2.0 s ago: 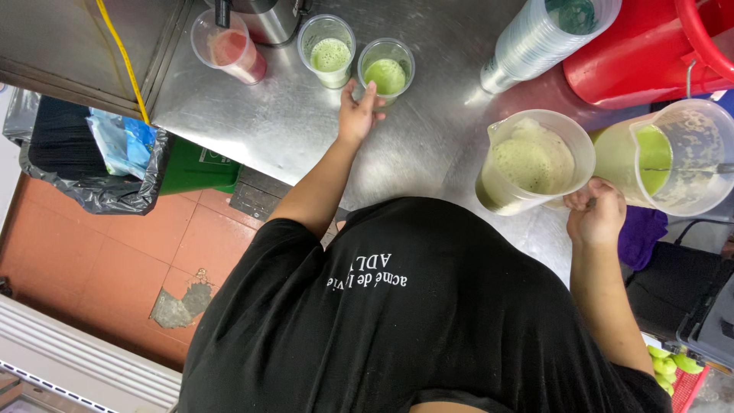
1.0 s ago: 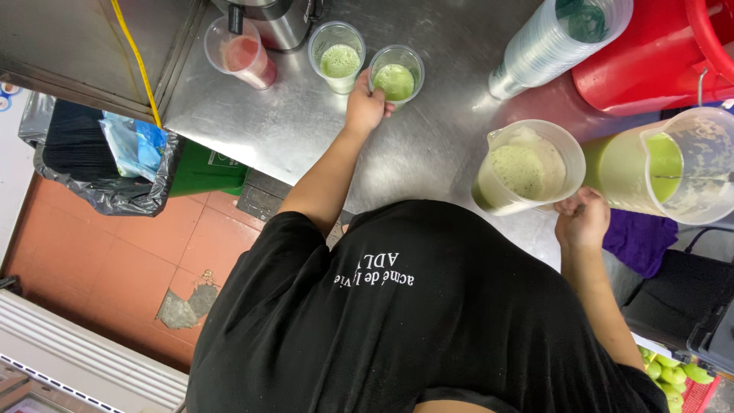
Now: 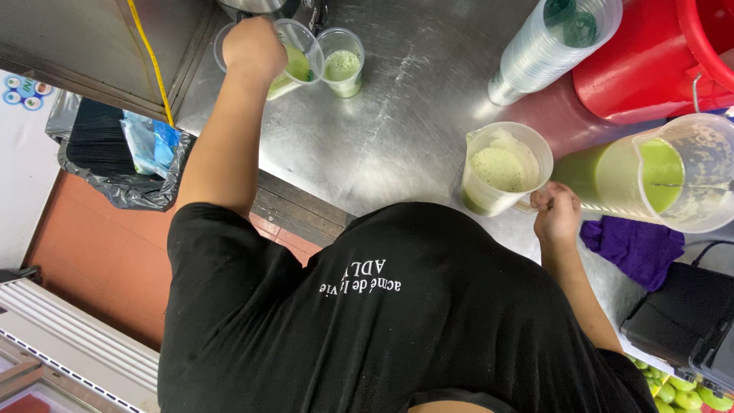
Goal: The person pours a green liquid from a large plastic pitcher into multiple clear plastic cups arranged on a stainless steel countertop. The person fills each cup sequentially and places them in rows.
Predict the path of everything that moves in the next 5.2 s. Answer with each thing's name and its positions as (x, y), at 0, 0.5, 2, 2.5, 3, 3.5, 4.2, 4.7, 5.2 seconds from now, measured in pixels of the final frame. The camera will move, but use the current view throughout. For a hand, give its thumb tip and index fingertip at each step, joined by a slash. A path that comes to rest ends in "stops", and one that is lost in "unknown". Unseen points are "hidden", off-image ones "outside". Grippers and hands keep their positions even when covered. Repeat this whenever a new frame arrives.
small translucent plastic pitcher: (505, 170) (512, 172) (519, 171) (518, 170) (518, 176) (511, 177) stops
clear plastic cup: (341, 63) (341, 63) (341, 63) (342, 44) stops
clear plastic cup: (292, 57) (300, 55) (394, 80) (394, 80) (400, 68) (409, 63) stops
clear plastic cup: hidden hidden hidden hidden hidden hidden (568, 33) (574, 2) (577, 13)
left hand: (271, 46)/(270, 39) (276, 43)/(272, 36) (360, 87)/(350, 94) (349, 69)/(335, 83) (392, 84)/(376, 72) (540, 12)/(515, 4) (553, 13)/outside outside outside
right hand: (553, 189)/(548, 189) (560, 193)/(553, 195) (568, 192)/(562, 191) (566, 195)/(561, 191) (562, 198)/(554, 197) (547, 207)/(534, 201) (546, 207)/(530, 198) (548, 205)/(532, 195) (560, 196)/(553, 189)

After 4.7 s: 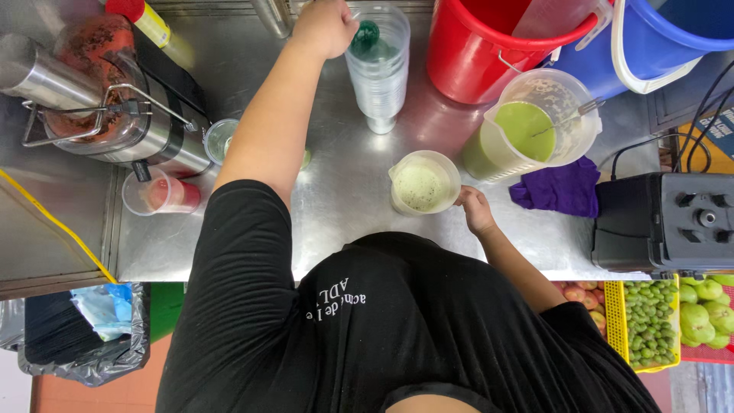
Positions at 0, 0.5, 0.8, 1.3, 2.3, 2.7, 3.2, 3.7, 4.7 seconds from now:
small translucent plastic pitcher: (423, 184) (423, 183) (433, 182) (434, 188) (436, 156) (440, 149) (440, 145) (440, 142) (435, 140)
clear plastic cup: (377, 41) (369, 58) (323, 141) (331, 192) (355, 171) (352, 172) (348, 174) (346, 176) (340, 175)
left hand: (356, 26)/(348, 33) (323, 36)/(320, 49) (292, 134)/(296, 142) (317, 195)/(300, 187) (343, 185)/(339, 205) (337, 182)/(334, 201) (333, 181)/(332, 201) stops
right hand: (464, 192)/(449, 189) (467, 180)/(461, 177) (482, 178)/(476, 168) (483, 183)/(477, 171) (462, 138)/(474, 139) (454, 130)/(474, 121) (454, 128)/(476, 123) (456, 122)/(477, 118) (446, 118)/(464, 111)

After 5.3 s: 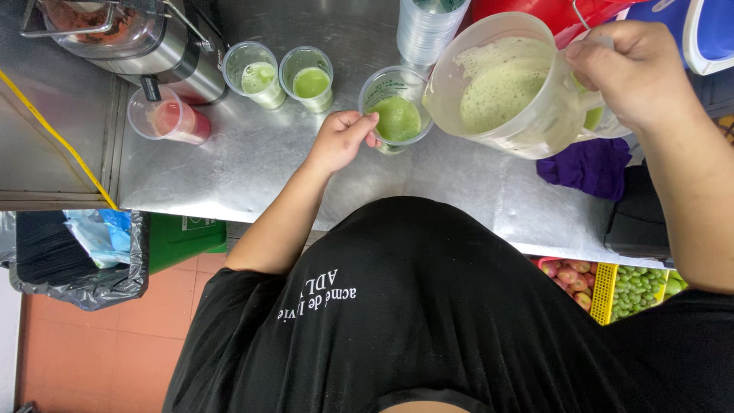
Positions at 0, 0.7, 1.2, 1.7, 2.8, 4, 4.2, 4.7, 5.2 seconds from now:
small translucent plastic pitcher: (514, 88) (507, 159) (503, 158) (450, 129) (441, 106) (482, 156) (481, 159) (479, 162) (500, 152)
clear plastic cup: (396, 109) (376, 92) (369, 83) stops
clear plastic cup: hidden hidden hidden hidden hidden hidden outside outside (408, 77)
left hand: (374, 117)/(371, 138) (368, 105)/(376, 120) (384, 158)/(377, 169) (373, 173)/(369, 182) (372, 133)/(381, 143) (407, 80)/(406, 108) (421, 3)/(401, 8) outside unknown
right hand: (578, 55)/(579, 79) (583, 165)/(574, 177) (571, 174)/(563, 181) (490, 118)/(491, 126) (472, 83)/(476, 98) (526, 174)/(520, 180) (524, 178)/(518, 188) (521, 180)/(515, 190) (563, 173)/(558, 175)

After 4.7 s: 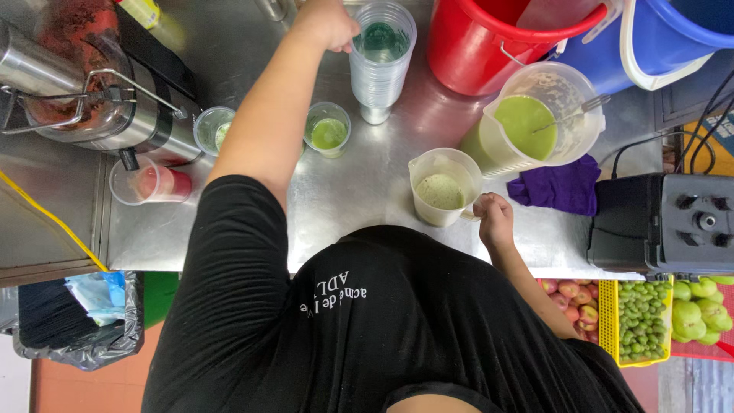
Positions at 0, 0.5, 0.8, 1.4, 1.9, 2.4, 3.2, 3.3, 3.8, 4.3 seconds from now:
small translucent plastic pitcher: (444, 187) (457, 177) (470, 159) (431, 174) (433, 170) (452, 137) (467, 128) (468, 127) stops
clear plastic cup: (383, 34) (359, 121) (346, 171) (337, 214) (336, 192) (371, 157) (378, 153) stops
right hand: (486, 199)/(482, 209) (518, 190)/(514, 192) (541, 163)/(536, 175) (496, 170)/(492, 178) (498, 165)/(495, 169) (481, 122)/(500, 113) (476, 105)/(480, 79) (482, 106)/(485, 80) (478, 106)/(481, 74) (482, 100)/(485, 75)

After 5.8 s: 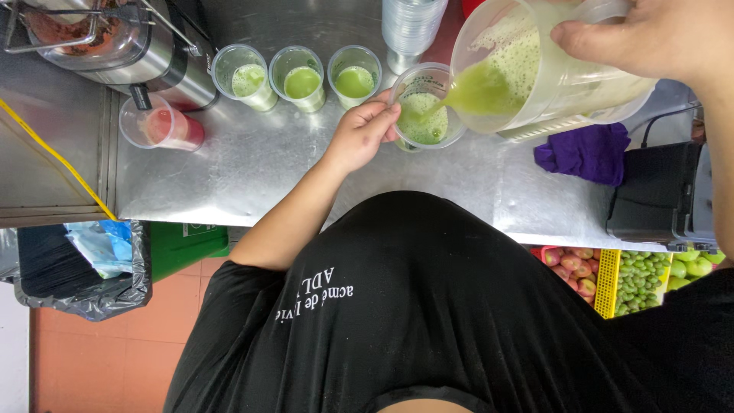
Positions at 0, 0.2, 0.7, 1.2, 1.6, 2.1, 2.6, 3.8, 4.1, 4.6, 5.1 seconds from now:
small translucent plastic pitcher: (544, 69) (546, 68) (551, 67) (548, 84) (578, 162) (630, 246) (592, 228) (526, 149) (537, 145) (526, 146) (505, 148)
clear plastic cup: (427, 108) (427, 108) (428, 107) (427, 109) (460, 122) (543, 172) (517, 163) (278, 144) (266, 139) stops
left hand: (396, 108)/(388, 136) (396, 108)/(389, 135) (395, 107)/(391, 134) (395, 109)/(397, 122) (447, 113)/(459, 114) (541, 160)/(536, 175) (504, 157)/(522, 154) (262, 164)/(268, 157) (254, 157)/(265, 166) (273, 176)/(273, 170) (379, 77)/(381, 77)
right hand: (560, 40)/(571, 5) (562, 39)/(574, 4) (561, 38)/outside (609, 64)/(611, 65) (645, 189)/(632, 197) (679, 292)/(664, 299) (656, 268)/(646, 269) (611, 160)/(588, 154) (622, 162)/(605, 167) (610, 160)/(597, 172) (563, 167)/(559, 172)

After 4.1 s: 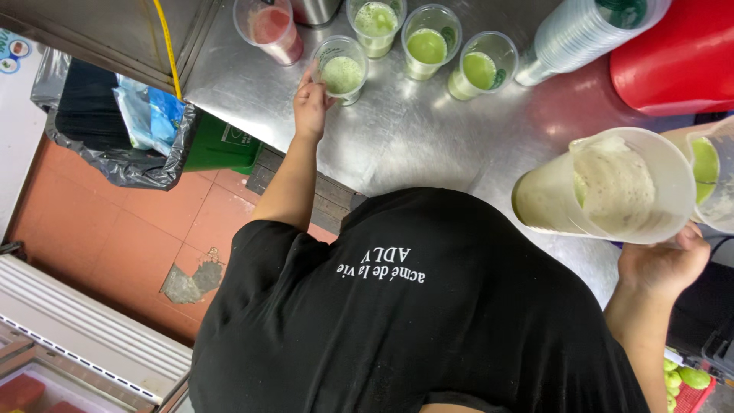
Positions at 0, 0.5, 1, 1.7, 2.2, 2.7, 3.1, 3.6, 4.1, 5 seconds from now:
small translucent plastic pitcher: (606, 188) (593, 185) (564, 182) (559, 134) (571, 132) (542, 137) (552, 156) (570, 166) (566, 150) (540, 145)
clear plastic cup: (483, 65) (483, 65) (483, 65) (491, 76) (448, 102) (389, 88) (402, 88) stops
left hand: (322, 82)/(328, 95) (330, 110)/(331, 105) (485, 53)/(484, 56) (474, 90)/(466, 109) (424, 114)/(428, 120) (370, 108)/(375, 117) (366, 123)/(364, 112) (494, 187)/(485, 182) (596, 214)/(577, 192) (533, 181)/(509, 196)
right hand: (684, 241)/(663, 239) (671, 235)/(652, 241) (613, 225)/(606, 228) (604, 144)/(598, 155) (624, 149)/(618, 156) (598, 153)/(592, 161) (607, 187)/(606, 186) (665, 235)/(650, 228) outside outside

